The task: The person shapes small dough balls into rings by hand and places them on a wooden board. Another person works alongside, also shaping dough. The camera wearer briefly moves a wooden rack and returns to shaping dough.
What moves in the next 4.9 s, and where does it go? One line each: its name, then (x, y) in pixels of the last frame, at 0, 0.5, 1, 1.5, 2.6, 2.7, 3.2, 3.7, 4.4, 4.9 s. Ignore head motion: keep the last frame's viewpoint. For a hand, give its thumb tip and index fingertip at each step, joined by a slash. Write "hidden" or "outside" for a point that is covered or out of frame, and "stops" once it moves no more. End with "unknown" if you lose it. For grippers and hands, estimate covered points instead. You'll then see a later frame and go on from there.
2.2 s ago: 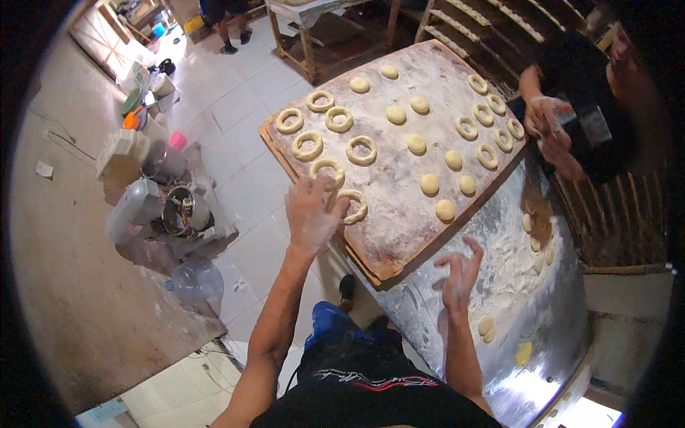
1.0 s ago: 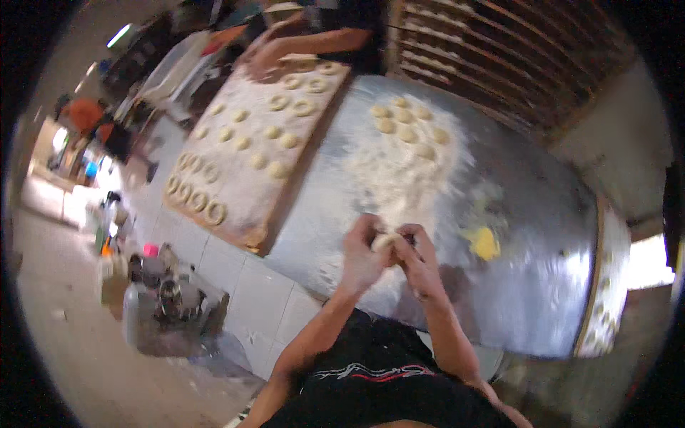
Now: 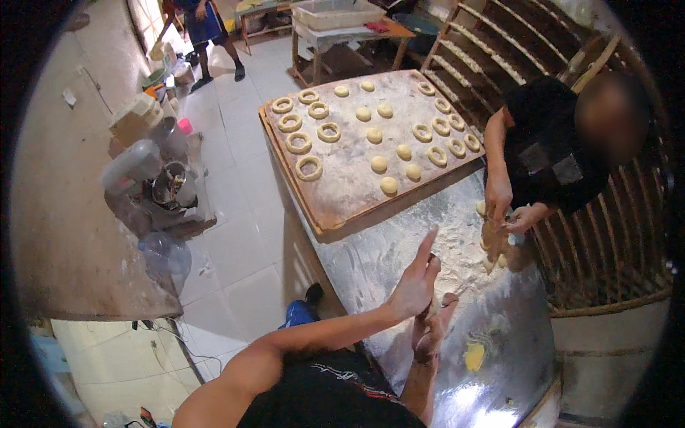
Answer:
dough piece: (436, 307) (434, 334) (421, 326) (368, 275) (335, 201) stops
dough piece: (405, 295) (405, 295) (405, 295) (405, 295) hidden hidden (403, 299) (432, 332) (431, 294) (433, 324)
left hand: (436, 268)/(432, 237) (429, 296)/(429, 270) (416, 310)/(418, 303) (370, 246)/(373, 219) (328, 194)/(328, 178) (333, 196)/(331, 177) (401, 304)/(401, 290) (427, 331)/(444, 296) (438, 261)/(440, 236) (436, 290)/(445, 274)
right hand: (433, 313)/(449, 295) (449, 338)/(447, 327) (442, 319)/(437, 313) (373, 264)/(377, 257) (403, 255)/(399, 248) (405, 272)/(408, 263) (422, 349)/(426, 346) (426, 328)/(441, 321) (424, 306)/(447, 297) (445, 325)/(445, 316)

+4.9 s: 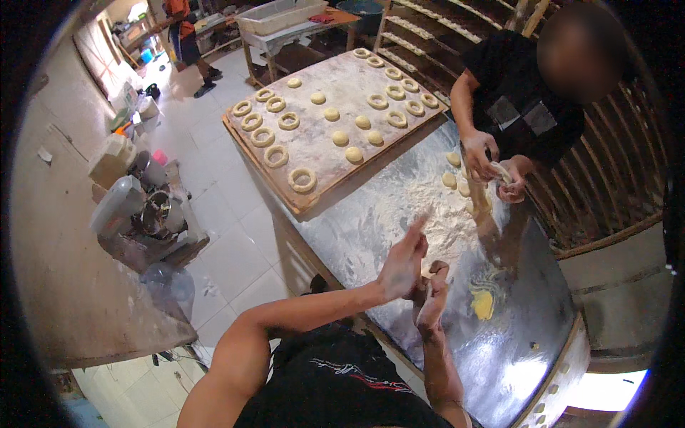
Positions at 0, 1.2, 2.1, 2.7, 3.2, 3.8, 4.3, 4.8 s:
dough piece: (426, 275) (340, 181) (329, 166) stops
dough piece: (354, 155) (354, 155) (375, 182) (404, 223) (430, 263) (429, 234) (438, 255) (428, 276)
left hand: (420, 240)/(426, 223) (333, 157)/(332, 133) (333, 163)/(338, 141) (422, 254)/(425, 241) (434, 264)/(448, 237) (417, 202)/(411, 182) (432, 230)/(434, 202) (417, 242)/(416, 214)
right hand: (440, 273)/(438, 266) (342, 167)/(343, 166) (370, 179)/(380, 172) (440, 289)/(446, 292) (434, 265)/(439, 262) (421, 230)/(446, 227) (441, 264)/(444, 247) (452, 265)/(438, 261)

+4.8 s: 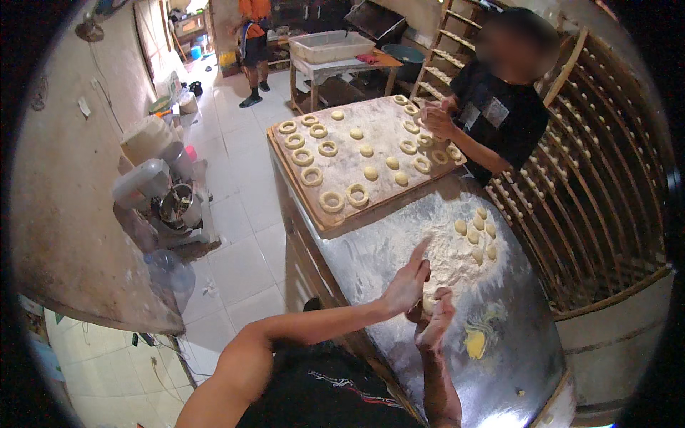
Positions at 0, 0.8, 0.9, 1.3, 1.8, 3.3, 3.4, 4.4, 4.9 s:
dough piece: (429, 305) (371, 222) (358, 209) (346, 180) (343, 169) stops
dough piece: (370, 172) (370, 172) (370, 172) (370, 172) (370, 172) (433, 300) (434, 305) (428, 299) (423, 294)
left hand: (424, 272)/(428, 247) (365, 195)/(375, 185) (350, 176)/(355, 168) (340, 159)/(343, 144) (340, 154)/(343, 142) (434, 296)/(455, 269) (431, 296)/(455, 268) (425, 268)/(428, 244) (420, 258)/(415, 235)
right hand: (452, 295)/(441, 292) (376, 209)/(373, 210) (368, 192)/(365, 193) (348, 167)/(350, 168) (390, 170)/(399, 166) (438, 296)/(443, 297) (436, 296)/(444, 297) (443, 294)/(441, 286) (449, 287)/(432, 287)

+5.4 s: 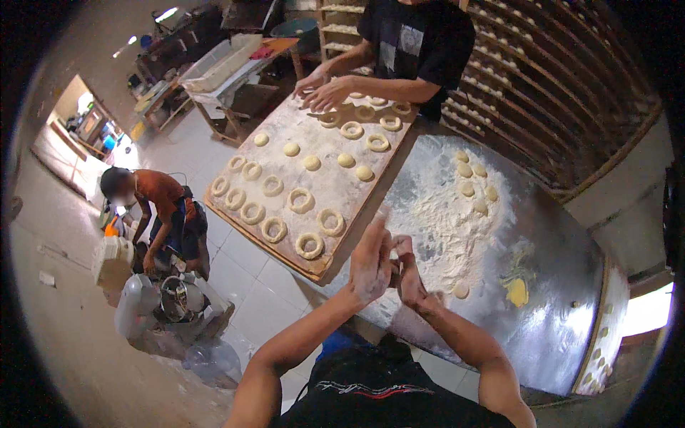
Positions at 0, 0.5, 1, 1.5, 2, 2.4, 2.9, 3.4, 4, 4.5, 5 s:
dough piece: (394, 262) (354, 211) (347, 198) stops
dough piece: (364, 172) (364, 172) (364, 172) (397, 196) (435, 239) (465, 274) (457, 253) (445, 258) hidden hidden (471, 284)
left hand: (389, 241)/(385, 216) (349, 193)/(341, 167) (338, 160)/(336, 154) (348, 186)/(344, 162) (441, 273)/(448, 253) (458, 276)/(456, 266) (451, 257)/(468, 222) (447, 220)/(434, 197) (484, 247)/(473, 212) (474, 241)/(468, 214) (467, 249)/(461, 223)
right hand: (404, 244)/(393, 251) (358, 196)/(358, 194) (383, 169)/(389, 163) (396, 198)/(406, 192) (463, 301)/(471, 302) (470, 281)/(469, 273) (449, 257)/(466, 251) (447, 267)/(456, 255) (496, 273)/(491, 269) (502, 274)/(488, 266) (501, 270)/(489, 259)

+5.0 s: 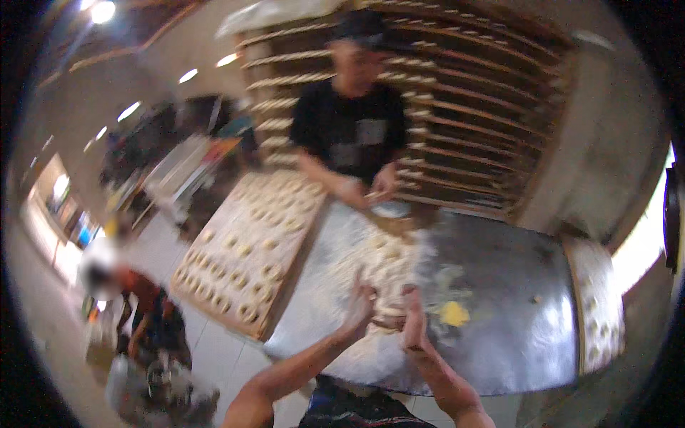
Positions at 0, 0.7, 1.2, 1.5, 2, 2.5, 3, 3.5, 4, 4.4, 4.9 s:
dough piece: (387, 319) (293, 271) (284, 249) stops
dough piece: (245, 250) (245, 250) (245, 250) (266, 261) (311, 282) (367, 305) (351, 287) (331, 299) (337, 314) (325, 309) (276, 288)
left hand: (371, 290)/(364, 271) (282, 255)/(283, 243) (231, 231)/(226, 223) (243, 256)/(238, 249) (349, 300)/(351, 285) (367, 307)/(362, 283) (341, 295)/(340, 249) (317, 284)/(306, 265) (322, 299)/(300, 283) (298, 289)/(288, 268) (259, 264)/(254, 250)
right hand: (408, 297)/(398, 293) (293, 254)/(295, 254) (312, 234)/(319, 227) (258, 247)/(264, 238) (378, 276)/(389, 268) (372, 308)/(374, 304) (359, 291)/(361, 280) (332, 311)/(343, 292) (352, 306)/(346, 306) (349, 277)/(334, 289) (280, 268)/(278, 278)

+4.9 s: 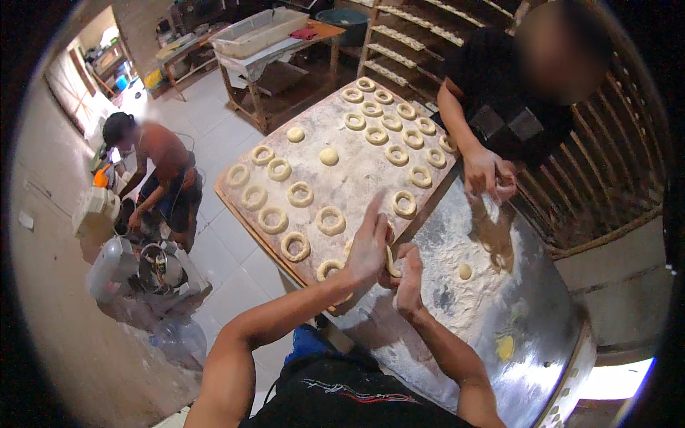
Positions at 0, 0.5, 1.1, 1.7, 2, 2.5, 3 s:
dough piece: hidden hidden hidden (460, 342) (473, 347) (466, 306) (457, 313)
dough piece: (393, 262) (366, 216) (363, 208) (360, 201) stops
left hand: (385, 223)/(380, 196) (359, 195)/(362, 172) (367, 197)/(373, 167) (460, 348)/(458, 340) (477, 353)/(488, 321) (464, 313)/(482, 276) (450, 279)/(453, 258)
right hand: (417, 246)/(401, 251) (372, 198)/(369, 198) (465, 299)/(469, 291) (476, 364)/(476, 361) (476, 353)/(476, 344) (461, 312)/(478, 304) (470, 311)/(469, 296)

